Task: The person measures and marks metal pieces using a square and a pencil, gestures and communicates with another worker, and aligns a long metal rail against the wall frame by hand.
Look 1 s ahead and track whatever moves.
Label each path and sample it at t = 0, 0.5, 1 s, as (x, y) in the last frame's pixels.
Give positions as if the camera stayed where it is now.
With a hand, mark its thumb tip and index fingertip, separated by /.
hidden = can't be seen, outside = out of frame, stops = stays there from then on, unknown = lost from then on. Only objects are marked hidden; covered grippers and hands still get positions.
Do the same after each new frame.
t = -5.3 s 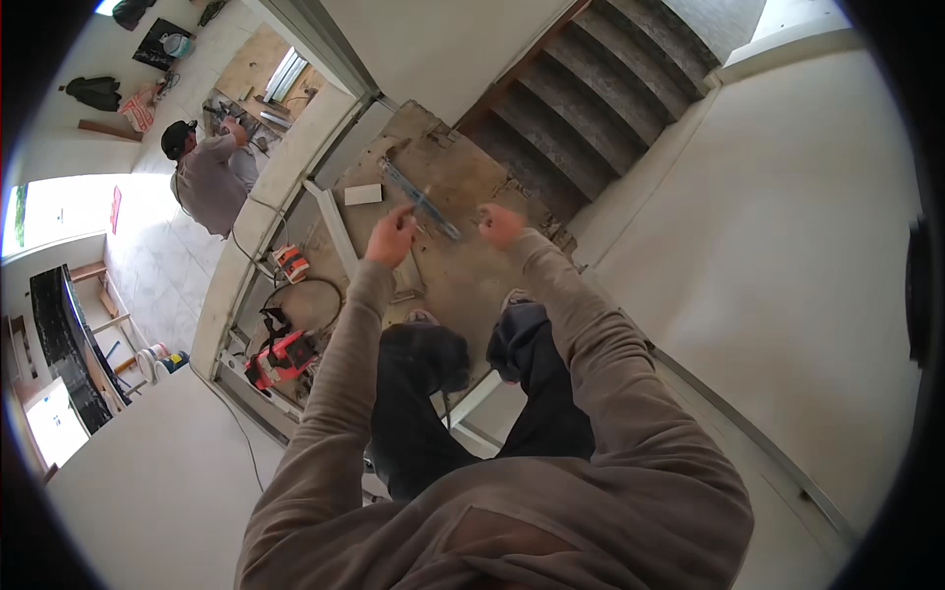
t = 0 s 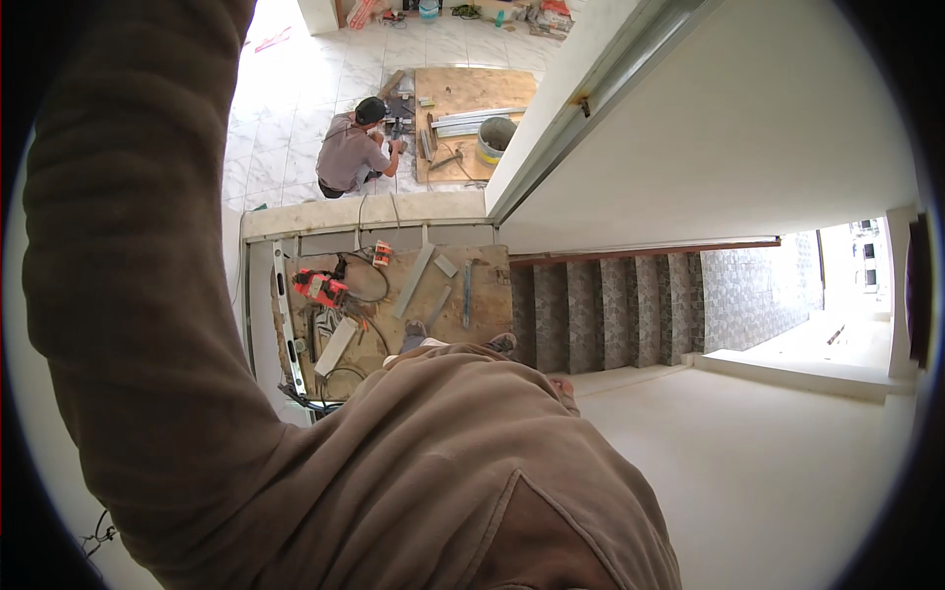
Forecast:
right hand: (546, 379)/(548, 377) (544, 365)/(546, 363) (540, 351)/(537, 353)

